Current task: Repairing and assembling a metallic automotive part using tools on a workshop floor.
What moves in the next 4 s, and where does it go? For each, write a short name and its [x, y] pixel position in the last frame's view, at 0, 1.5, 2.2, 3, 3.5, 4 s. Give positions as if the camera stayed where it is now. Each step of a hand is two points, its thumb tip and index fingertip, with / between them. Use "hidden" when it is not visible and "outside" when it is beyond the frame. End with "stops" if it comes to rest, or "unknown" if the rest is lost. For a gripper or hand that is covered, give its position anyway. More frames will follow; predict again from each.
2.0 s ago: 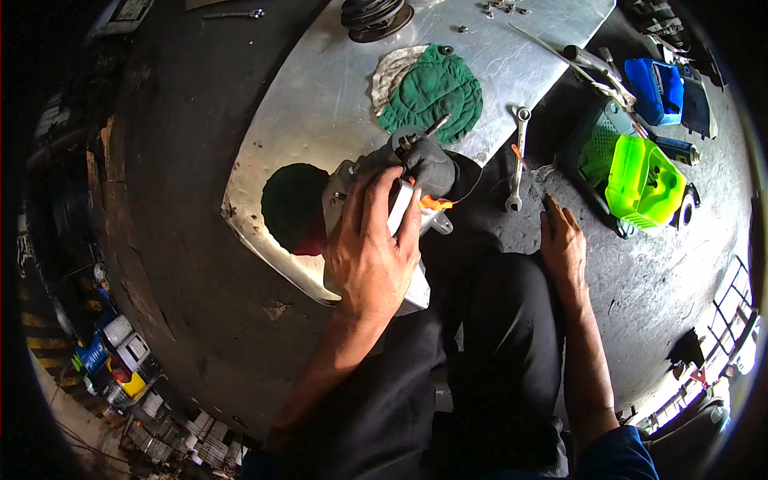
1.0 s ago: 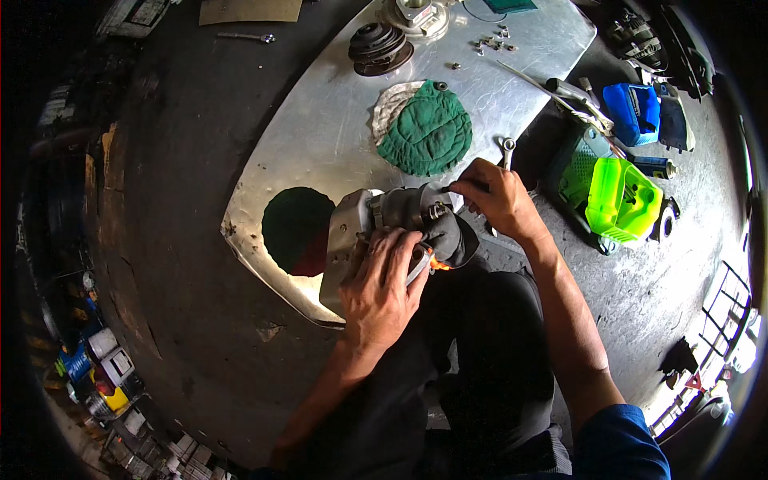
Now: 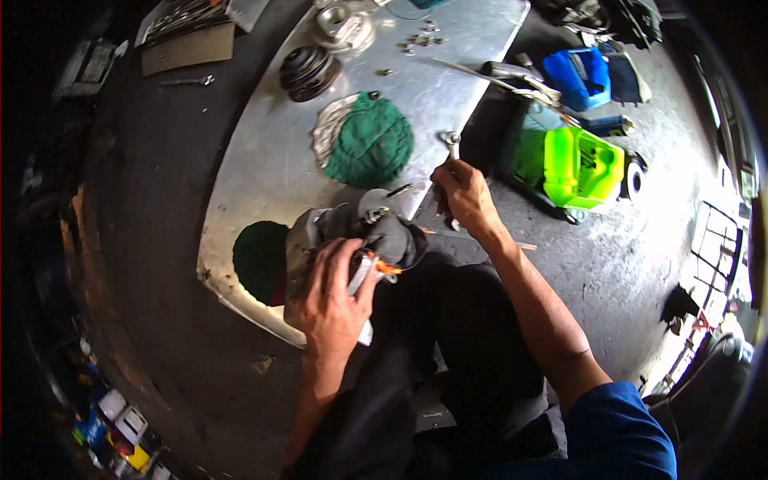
small steel nut: [373, 95] [391, 75] [437, 185] [407, 177] [403, 178] [401, 181]
left hand: [368, 263]/[357, 241] [373, 244]/[357, 224] [369, 252]/[354, 228] [374, 248]/[358, 224] [372, 246]/[357, 224] unknown
right hand: [439, 172]/[432, 178] [380, 100]/[376, 85] [450, 188]/[436, 182] [421, 179]/[405, 165] [413, 176]/[411, 167] [413, 176]/[410, 168]

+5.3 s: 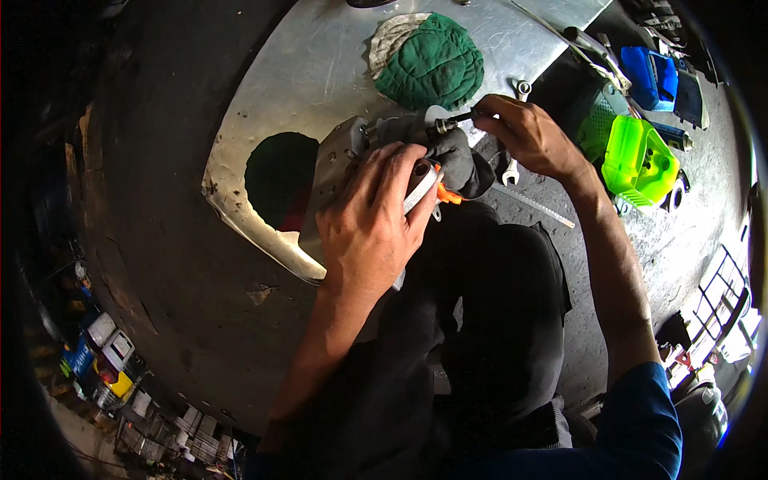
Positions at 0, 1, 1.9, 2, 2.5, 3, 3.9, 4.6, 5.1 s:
cast metal automotive housing stuffed with grey rag: [390, 174] [387, 173] [395, 171] [394, 171] [389, 170] [397, 168] [389, 168] [334, 164] [321, 179]
silver combination wrench: [514, 162] [514, 162] [502, 130] [501, 129] [505, 176] [496, 131] [498, 125] [481, 113] [465, 99]
small steel nut: [475, 114] [463, 114] [471, 115] [470, 114] [466, 110] [472, 108] [468, 112] [411, 77] [401, 90]
dark threaded stud: [460, 118] [450, 118] [459, 117] [458, 116] [453, 115] [461, 113] [456, 114] [403, 87] [393, 103]
left hand: [428, 181]/[419, 150] [415, 180]/[406, 148] [422, 178]/[414, 146] [424, 178]/[415, 147] [420, 171]/[408, 142] [430, 170]/[419, 140] [411, 173]/[406, 143] [309, 129]/[297, 114] [292, 150]/[273, 129]
right hand: [477, 126]/[479, 114] [464, 129]/[465, 138] [487, 131]/[479, 117] [488, 129]/[479, 115] [485, 148]/[472, 157] [492, 134]/[482, 113] [492, 132]/[480, 108] [466, 122]/[454, 94] [455, 108]/[428, 81]

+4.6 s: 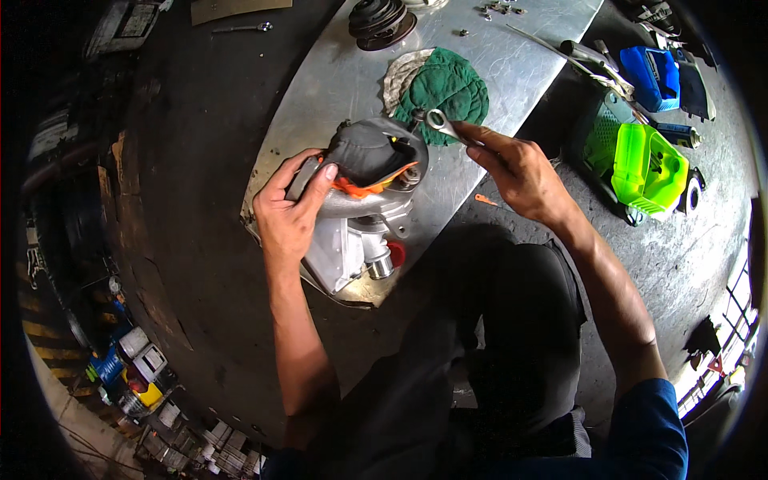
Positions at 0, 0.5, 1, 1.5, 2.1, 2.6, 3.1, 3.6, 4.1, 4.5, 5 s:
cast metal automotive housing stuffed with grey rag: [358, 198] [346, 211] [352, 211] [363, 216] [351, 217] [363, 212] [364, 216] [360, 212] [372, 220] [366, 214] [364, 210]
silver combination wrench: [480, 144] [465, 134] [472, 158] [490, 142] [483, 134] [487, 202] [492, 144] [490, 143] [523, 184] [499, 143] [494, 150]
dark threaded stud: [413, 125] [405, 140] [413, 138] [430, 156] [427, 172] [426, 149] [434, 157] [437, 169] [443, 157] [439, 163] [442, 170]
left hand: [333, 169]/[321, 155] [320, 187]/[302, 168] [340, 177]/[318, 158] [357, 191]/[338, 168] [346, 191]/[334, 160] [359, 178]/[339, 160] [367, 183]/[348, 161] [363, 182]/[347, 157] [391, 186]/[366, 160] [374, 183]/[354, 157] [372, 182]/[355, 159]
right hand: [471, 152]/[459, 126] [461, 140]/[434, 117] [457, 161]/[450, 145] [489, 148]/[465, 133] [486, 158]/[447, 120] [469, 165]/[453, 163] [491, 148]/[472, 127] [491, 146]/[456, 134] [498, 154]/[493, 144] [496, 146]/[468, 130] [498, 151]/[457, 144]

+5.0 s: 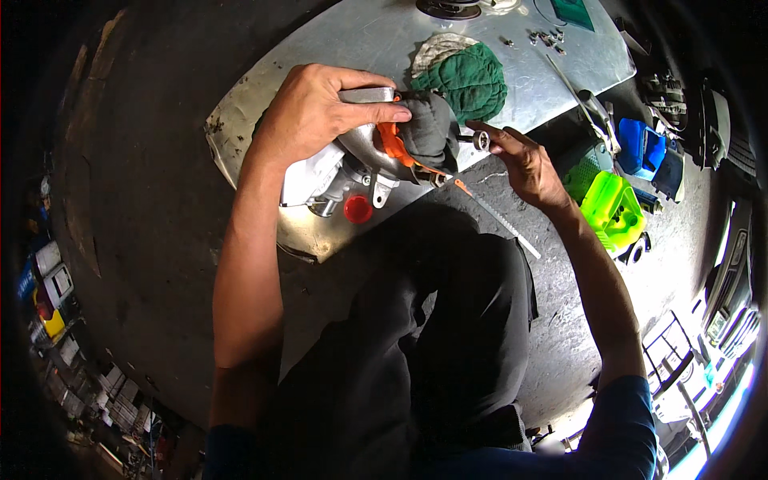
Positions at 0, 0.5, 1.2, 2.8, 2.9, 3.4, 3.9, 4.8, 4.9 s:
cast metal automotive housing stuffed with grey rag: [370, 146] [388, 155] [370, 139] [374, 158] [371, 157] [359, 148] [398, 156] [369, 157] [377, 156]
silver combination wrench: [504, 144] [505, 187] [510, 125] [510, 135] [501, 137] [503, 130] [503, 169] [503, 138] [504, 138]
dark threaded stud: [464, 138] [473, 129] [464, 116] [468, 135] [463, 131] [457, 127] [468, 113] [462, 130] [463, 125]
left hand: [396, 121]/[381, 95] [431, 119]/[401, 90] [391, 97]/[372, 73] [394, 133]/[381, 102] [393, 132]/[380, 101] [379, 115]/[370, 87] [410, 127]/[393, 101] [379, 131]/[370, 102] [383, 132]/[371, 101]
right hand: [502, 147]/[473, 125] [492, 148]/[482, 146] [502, 123]/[486, 97] [504, 142]/[475, 119] [496, 141]/[472, 116] [487, 135]/[465, 108] [484, 125]/[482, 120] [490, 137]/[468, 114] [490, 139]/[476, 118]

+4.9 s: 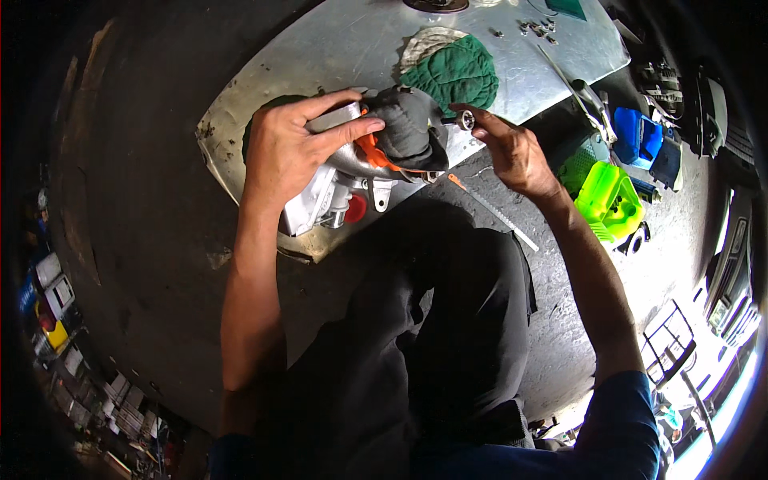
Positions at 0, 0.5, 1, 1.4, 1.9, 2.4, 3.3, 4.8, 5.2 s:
cast metal automotive housing stuffed with grey rag: [362, 156] [370, 161] [354, 153] [353, 156] [342, 159] [335, 155] [353, 154] [373, 158] [355, 147]
silver combination wrench: [492, 132] [495, 135] [490, 129] [495, 152] [483, 118] [483, 114] [491, 129] [500, 124] [497, 120]
dark threaded stud: [449, 120] [448, 117] [445, 122] [440, 110] [433, 114] [431, 123] [444, 112] [457, 124] [452, 130]
left hand: [367, 131]/[354, 101] [384, 131]/[364, 102] [367, 126]/[354, 97] [360, 125]/[344, 99] [342, 129]/[326, 101] [346, 129]/[333, 98] [364, 122]/[347, 96] [398, 127]/[379, 97] [379, 113]/[367, 85]
right hand: [478, 133]/[463, 113] [483, 128]/[479, 112] [473, 130]/[454, 110] [474, 122]/[472, 110] [467, 115]/[447, 91] [471, 130]/[439, 101] [481, 122]/[471, 105] [485, 125]/[466, 107] [480, 139]/[454, 113]

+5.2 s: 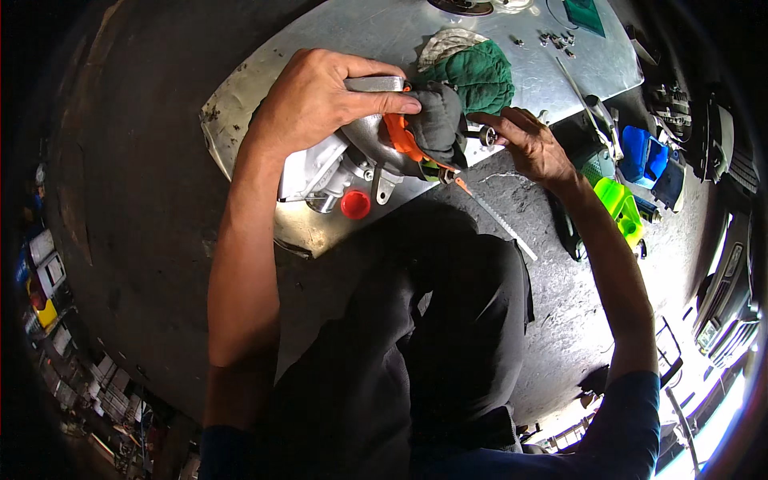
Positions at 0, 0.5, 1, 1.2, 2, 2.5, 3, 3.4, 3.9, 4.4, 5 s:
cast metal automotive housing stuffed with grey rag: [372, 142] [396, 153] [370, 145] [367, 145] [348, 150] [359, 153] [383, 152] [369, 155] [383, 155] [379, 153] [416, 158]
silver combination wrench: [516, 128] [515, 177] [512, 118] [511, 108] [499, 141] [482, 173] [490, 186] [507, 123] [496, 130] [515, 172] [490, 173]
small steel nut: hidden hidden hidden hidden hidden hidden hidden [471, 109] [476, 113] [481, 118] [486, 123]
dark threaded stud: [473, 134] [478, 118] [468, 115] [466, 121] [444, 126] [452, 103] [468, 110] [458, 111] [466, 113] [466, 111] [487, 123]
left hand: [401, 110]/[390, 79] [431, 119]/[404, 89] [389, 113]/[373, 84] [383, 114]/[370, 84] [350, 118]/[339, 86] [369, 113]/[346, 88] [387, 120]/[367, 94] [380, 117]/[360, 91] [389, 121]/[370, 92] [385, 120]/[365, 90] [427, 143]/[412, 113]
right hand: [497, 146]/[473, 117] [496, 131]/[496, 122] [501, 120]/[482, 86] [521, 148]/[470, 91] [477, 146]/[458, 106] [471, 125]/[459, 120] [489, 128]/[474, 128] [477, 123]/[473, 91] [472, 119]/[483, 105] [496, 135]/[486, 131] [491, 131]/[482, 121]

